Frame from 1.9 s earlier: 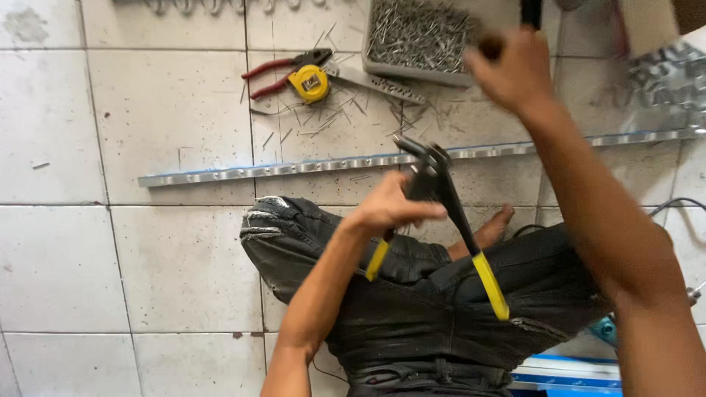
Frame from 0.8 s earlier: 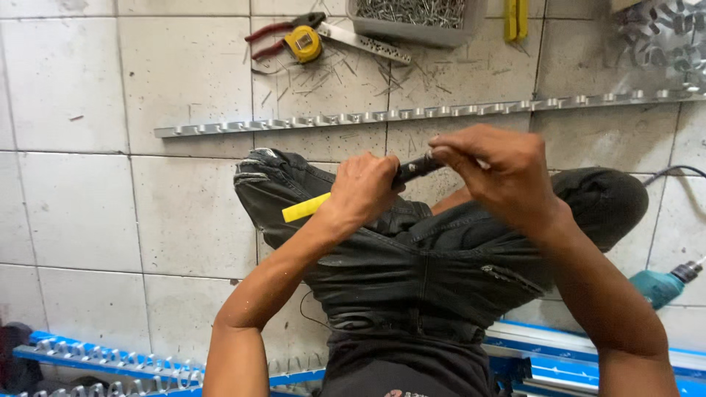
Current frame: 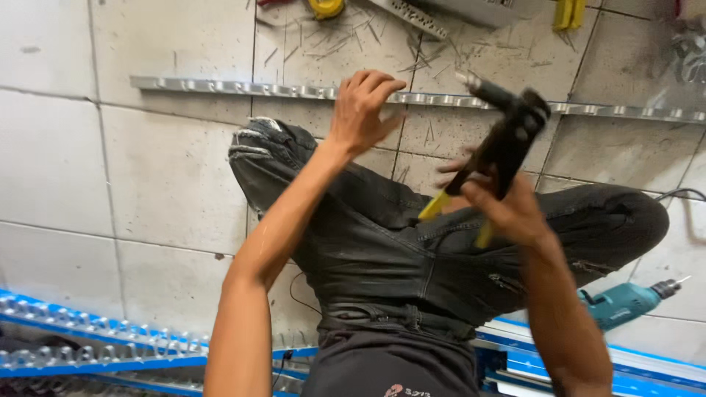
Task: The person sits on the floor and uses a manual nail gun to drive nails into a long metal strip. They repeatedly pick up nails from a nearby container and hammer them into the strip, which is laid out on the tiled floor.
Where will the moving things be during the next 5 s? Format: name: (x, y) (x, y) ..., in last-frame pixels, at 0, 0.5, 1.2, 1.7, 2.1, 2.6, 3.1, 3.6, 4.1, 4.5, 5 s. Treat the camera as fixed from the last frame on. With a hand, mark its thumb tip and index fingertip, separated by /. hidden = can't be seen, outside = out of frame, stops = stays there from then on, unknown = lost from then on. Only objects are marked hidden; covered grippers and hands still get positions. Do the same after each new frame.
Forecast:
black rivet gun with yellow handles: (502, 152) (439, 133) (422, 116) (421, 134) (426, 138) (420, 128) (419, 130) (415, 130) (422, 124) (430, 137) (428, 126)
long metal strip with hooks: (425, 99) (404, 98) (388, 90) stops
small silver rivet: (462, 78) (396, 95) hidden hidden hidden hidden hidden hidden hidden hidden hidden
left hand: (405, 111)/(403, 81) (400, 98)/(400, 88) (365, 85)/(377, 70) (398, 85)/(422, 110) (401, 89)/(425, 112) (394, 85)/(424, 112) (391, 84)/(420, 113) (384, 86)/(413, 108) (364, 84)/(429, 94) (460, 116)/(449, 130) (444, 136)/(421, 147)
right hand: (463, 190)/(459, 152) (428, 146)/(439, 143) (418, 138)/(422, 114) (407, 181)/(434, 159) (426, 184)/(454, 190) (416, 168)/(432, 174) (413, 166)/(427, 164) (406, 173)/(428, 159) (417, 160)/(430, 162) (432, 177)/(440, 187) outside

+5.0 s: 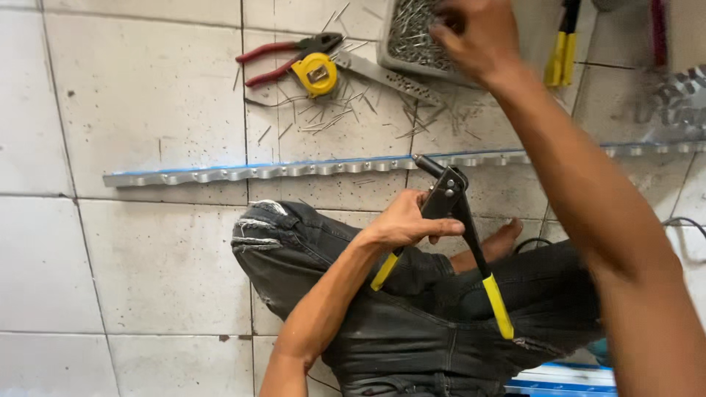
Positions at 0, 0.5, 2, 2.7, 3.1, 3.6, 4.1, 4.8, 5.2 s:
black rivet gun with yellow handles: (446, 215) (438, 210) (552, 282) (442, 207) (426, 211) (432, 202) (431, 208) (430, 205) (435, 218)
long metal strip with hooks: (403, 163) (403, 163) (424, 167) (372, 159) (382, 159) stops
small silver rivet: hidden hidden (532, 208) (393, 166) hidden hidden hidden hidden hidden
left hand: (464, 227)/(440, 234) (459, 222)/(444, 225) (412, 179)/(418, 154) (399, 164)/(399, 153) (392, 187)/(393, 184) (404, 162)/(428, 182) (399, 166)/(428, 185) (396, 163)/(424, 180) (396, 165)/(422, 180)
right hand: (430, 26)/(433, 10) (462, 9)/(465, 6) (524, 304)/(513, 268) (430, 213)/(441, 194) (413, 223)/(426, 169) (429, 233)/(438, 235) (423, 243)/(437, 233) (423, 242)/(436, 237) (427, 249)/(441, 254)

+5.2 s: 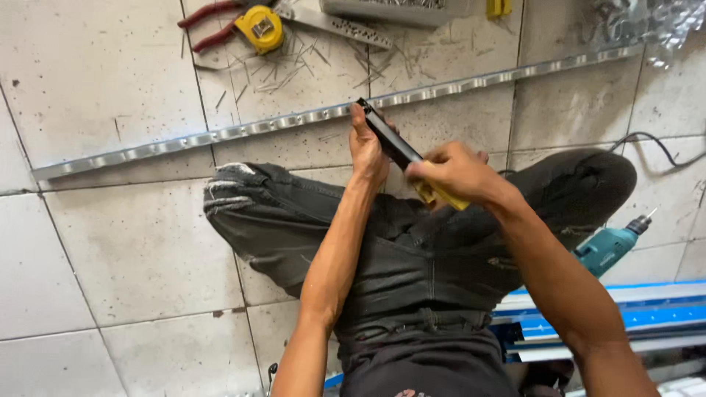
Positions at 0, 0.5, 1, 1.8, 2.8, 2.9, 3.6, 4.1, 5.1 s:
black rivet gun with yellow handles: (397, 151) (387, 145) (401, 160) (382, 142) (420, 210) (448, 201) (424, 134) (405, 125) (387, 145)
small silver rivet: hidden hidden hidden hidden (487, 208) (460, 184) (372, 109) hidden hidden
left hand: (353, 106)/(382, 120) (324, 111)/(378, 108) (407, 118)/(420, 130) (400, 153)/(387, 150) (453, 214)/(425, 202) (482, 219)/(461, 191) (373, 114)/(371, 105) (351, 112)/(349, 104) (348, 102)/(380, 118)
right hand: (392, 178)/(409, 185) (388, 176)/(401, 175) (394, 196)/(421, 216) outside (486, 215)/(489, 203) (486, 254)/(492, 165) (417, 156)/(425, 132) (429, 142)/(408, 115) (399, 187)/(412, 181)

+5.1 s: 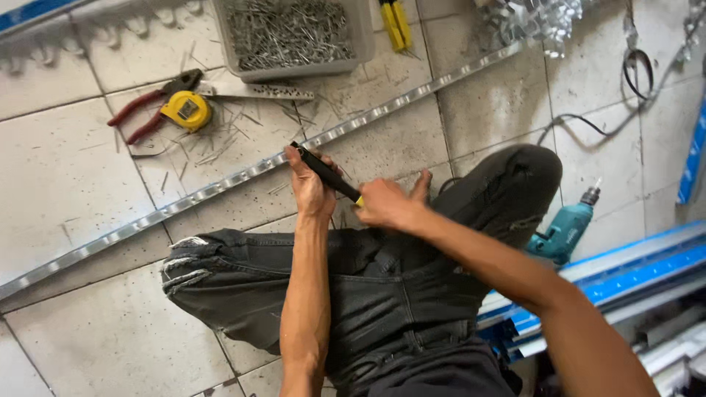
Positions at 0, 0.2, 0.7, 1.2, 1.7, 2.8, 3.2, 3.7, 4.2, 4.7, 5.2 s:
black rivet gun with yellow handles: (331, 179) (337, 181) (342, 181) (333, 179) (345, 178) (331, 210) (321, 200) (360, 230) (396, 217) (364, 176) (341, 174)
long metal strip with hooks: (287, 156) (287, 156) (287, 156) (287, 156) (287, 156) (287, 156) (287, 156) (287, 156) (287, 156) (292, 161) (275, 166)
small silver rivet: hidden hidden hidden hidden hidden hidden hidden hidden hidden (308, 153) (293, 158)
left hand: (282, 150)/(317, 157) (287, 147)/(319, 153) (289, 148)/(320, 159) (289, 148)/(323, 157) (279, 153)/(330, 151) (355, 218)/(346, 217) (349, 212)/(333, 210) (375, 240)/(359, 230) (425, 213)/(396, 195) (305, 161)/(299, 152) (296, 161)/(292, 152)
right hand: (354, 215)/(366, 205) (339, 217)/(357, 164) (351, 223)/(372, 219) (350, 218)/(373, 207) (360, 205)/(369, 202) (281, 46)/(278, 39) (295, 26)/(310, 33) (388, 203)/(400, 201) (374, 251)/(413, 183) (353, 188)/(363, 171) (334, 187)/(339, 167)

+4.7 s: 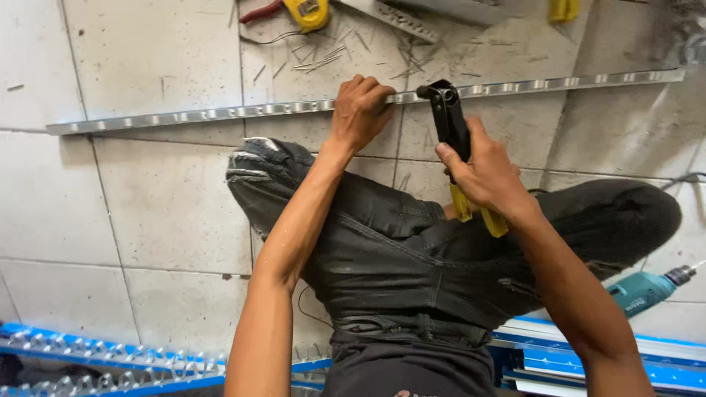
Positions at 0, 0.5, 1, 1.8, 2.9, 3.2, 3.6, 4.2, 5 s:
black rivet gun with yellow handles: (456, 141) (429, 132) (421, 133) (438, 133) (426, 136) (426, 137) (430, 128) (423, 125) (425, 132)
long metal strip with hooks: (381, 100) (365, 100) (384, 96) stops
small silver rivet: (409, 94) (386, 96) hidden hidden hidden hidden hidden hidden hidden
left hand: (394, 105)/(393, 94) (386, 101)/(386, 90) (413, 104)/(420, 126) (407, 95)/(437, 121) (394, 90)/(425, 116) (393, 91)/(425, 112) (369, 79)/(428, 92) (444, 132)/(423, 139) (450, 146)/(422, 146)
right hand: (439, 149)/(455, 136) (416, 141)/(428, 123) (411, 147)/(431, 84) (449, 164)/(466, 156) (425, 175)/(440, 162) (413, 189)/(446, 162) (428, 163)/(442, 166) (465, 178)/(461, 206) outside

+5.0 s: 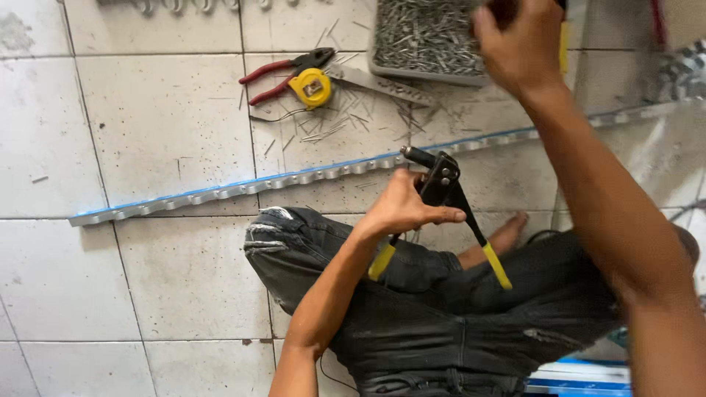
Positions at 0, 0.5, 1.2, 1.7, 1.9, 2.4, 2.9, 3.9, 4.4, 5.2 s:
black rivet gun with yellow handles: (439, 201) (448, 250) (549, 248) (455, 198) (451, 195) (426, 203) (424, 196) (428, 204) (433, 209) (451, 196)
long metal strip with hooks: (392, 160) (392, 160) (392, 160) (382, 157) (375, 159) (363, 174) stops
small silver rivet: hidden (526, 269) (520, 171) (410, 161) (407, 159) hidden hidden hidden hidden hidden
left hand: (466, 215)/(437, 213) (467, 264)/(452, 242) (433, 176)/(429, 148) (407, 164)/(409, 154) (408, 163)/(410, 153) (414, 176)/(411, 176) (396, 161)/(426, 178) (389, 164)/(421, 181) (390, 162)/(422, 179) (395, 170)/(451, 163)
right hand: (479, 8)/(486, 26) (525, 266)/(535, 262) (498, 264)/(496, 238) (447, 209)/(453, 195) (443, 208)/(450, 192) (423, 226)/(438, 166) (420, 223)/(429, 223) (426, 247)/(442, 231) (435, 242)/(457, 249) (432, 240)/(445, 251)

